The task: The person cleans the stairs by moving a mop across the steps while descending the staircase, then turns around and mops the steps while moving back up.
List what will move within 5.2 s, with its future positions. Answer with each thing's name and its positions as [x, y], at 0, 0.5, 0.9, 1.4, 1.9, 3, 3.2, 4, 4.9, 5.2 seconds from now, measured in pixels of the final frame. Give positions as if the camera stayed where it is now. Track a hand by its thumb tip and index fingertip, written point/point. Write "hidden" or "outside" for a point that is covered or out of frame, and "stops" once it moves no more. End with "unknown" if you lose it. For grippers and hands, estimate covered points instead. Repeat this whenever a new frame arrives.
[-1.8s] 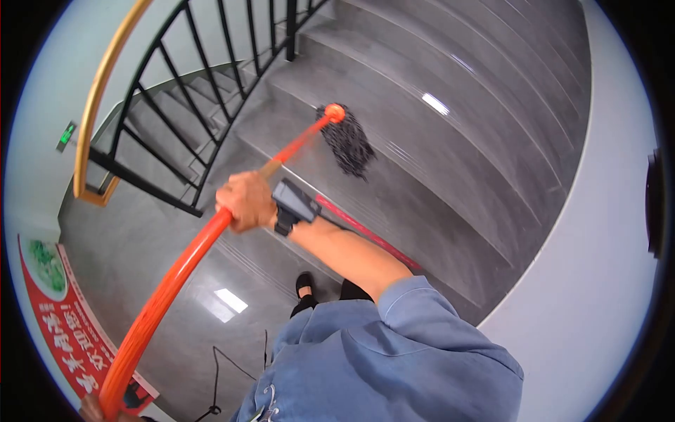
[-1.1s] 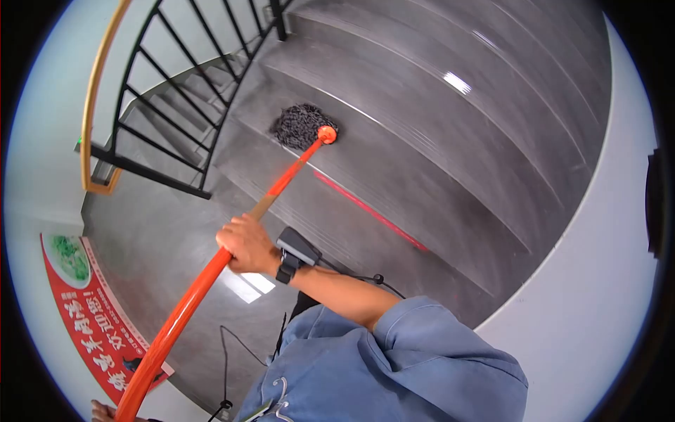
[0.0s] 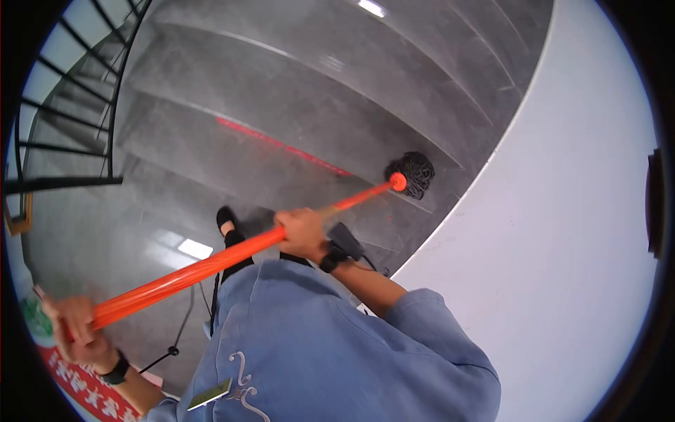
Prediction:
orange-handled mop with grey strings: [327, 212] [117, 168] [247, 167] [367, 222] [76, 177] [68, 206] [57, 182] [32, 160] [46, 161] [125, 184]
right hand: [280, 235]/[282, 227] [95, 218]/[95, 210] [200, 214]/[201, 206] [386, 207]/[392, 204] [127, 195]/[125, 192] [98, 252]/[101, 243] [89, 223]/[97, 213] [63, 193]/[62, 182] [64, 198]/[67, 190] [113, 224]/[120, 218]

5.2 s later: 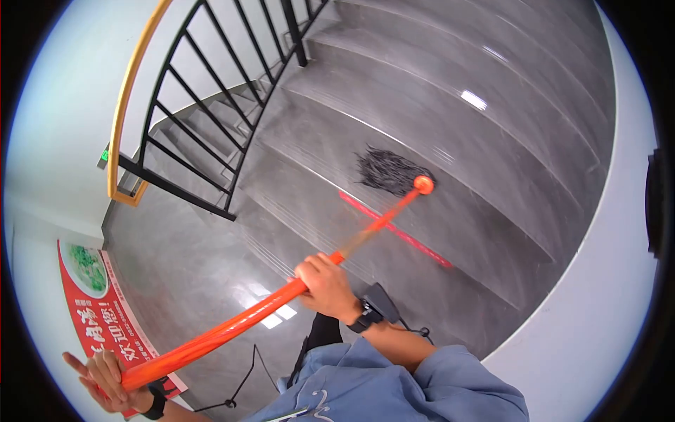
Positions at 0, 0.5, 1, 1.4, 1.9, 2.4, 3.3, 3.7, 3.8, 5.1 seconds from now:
orange-handled mop with grey strings: [340, 256] [491, 322] [336, 254] [200, 161] [193, 177] [372, 276] [374, 286] [243, 230] [226, 212] [198, 150]
left hand: [80, 372]/[67, 340] [383, 349]/[398, 352] [81, 279]/[89, 285] [91, 311]/[102, 310] [90, 334]/[81, 312] [101, 377]/[85, 349] [123, 288]/[134, 290] unknown
right hand: [292, 281]/[305, 278] [480, 312]/[487, 314] [299, 264]/[313, 270] [213, 193]/[219, 187] [193, 214]/[202, 207] [331, 289]/[342, 290] [345, 283]/[353, 285] [206, 249]/[217, 249] [201, 236]/[210, 234] [198, 188]/[207, 187]

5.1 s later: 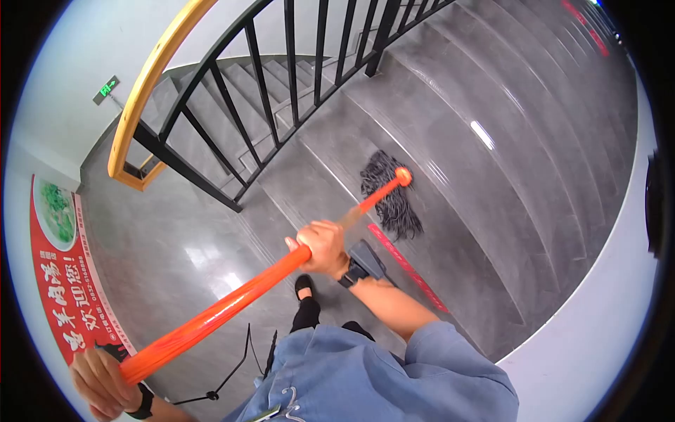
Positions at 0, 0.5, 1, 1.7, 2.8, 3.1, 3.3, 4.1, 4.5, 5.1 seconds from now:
orange-handled mop with grey strings: [347, 220] [290, 140] [418, 302] [480, 377] [246, 398] [216, 358] [228, 342] [399, 408] [368, 416] [271, 370]
left hand: [93, 401]/[105, 406] [129, 348]/[143, 340] unknown
right hand: [290, 240]/[310, 246] [253, 169]/[267, 167] [348, 311]/[362, 315] [473, 361]/[475, 365] [245, 354]/[247, 360] [220, 325]/[222, 327] [222, 320]/[225, 322] [375, 388]/[379, 389] [355, 393]/[359, 394] [240, 383]/[243, 384]

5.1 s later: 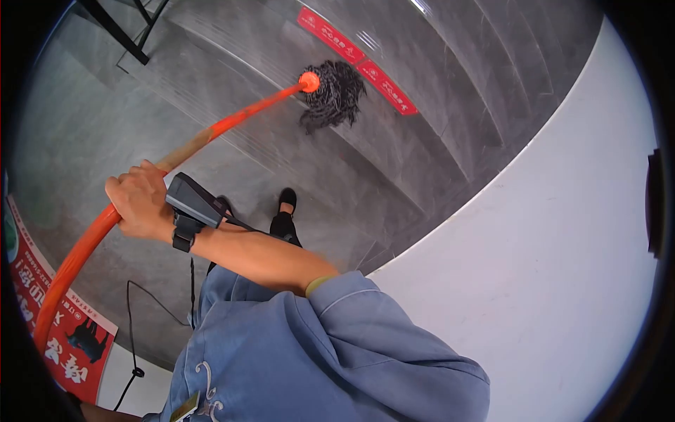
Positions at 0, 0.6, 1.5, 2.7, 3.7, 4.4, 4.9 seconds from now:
orange-handled mop with grey strings: [171, 162] [415, 180] [200, 161] [447, 201] [385, 138] outside [359, 97]
right hand: [125, 209]/[124, 202] [354, 185]/[362, 181] [145, 199]/[148, 195] [414, 202]/[420, 202] [377, 149]/[384, 148] [213, 51]/[216, 43] [287, 138]/[304, 130]

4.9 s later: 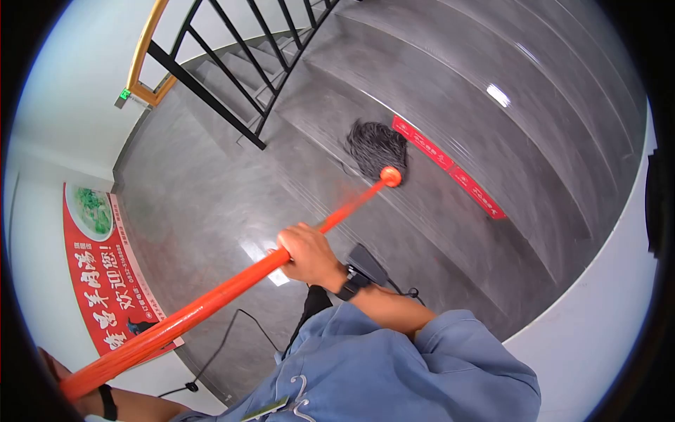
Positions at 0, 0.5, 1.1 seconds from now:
orange-handled mop with grey strings: [322, 227] [452, 312] [394, 226]
right hand: [278, 252]/[290, 249] [444, 300]/[453, 306] [364, 236]/[372, 237]

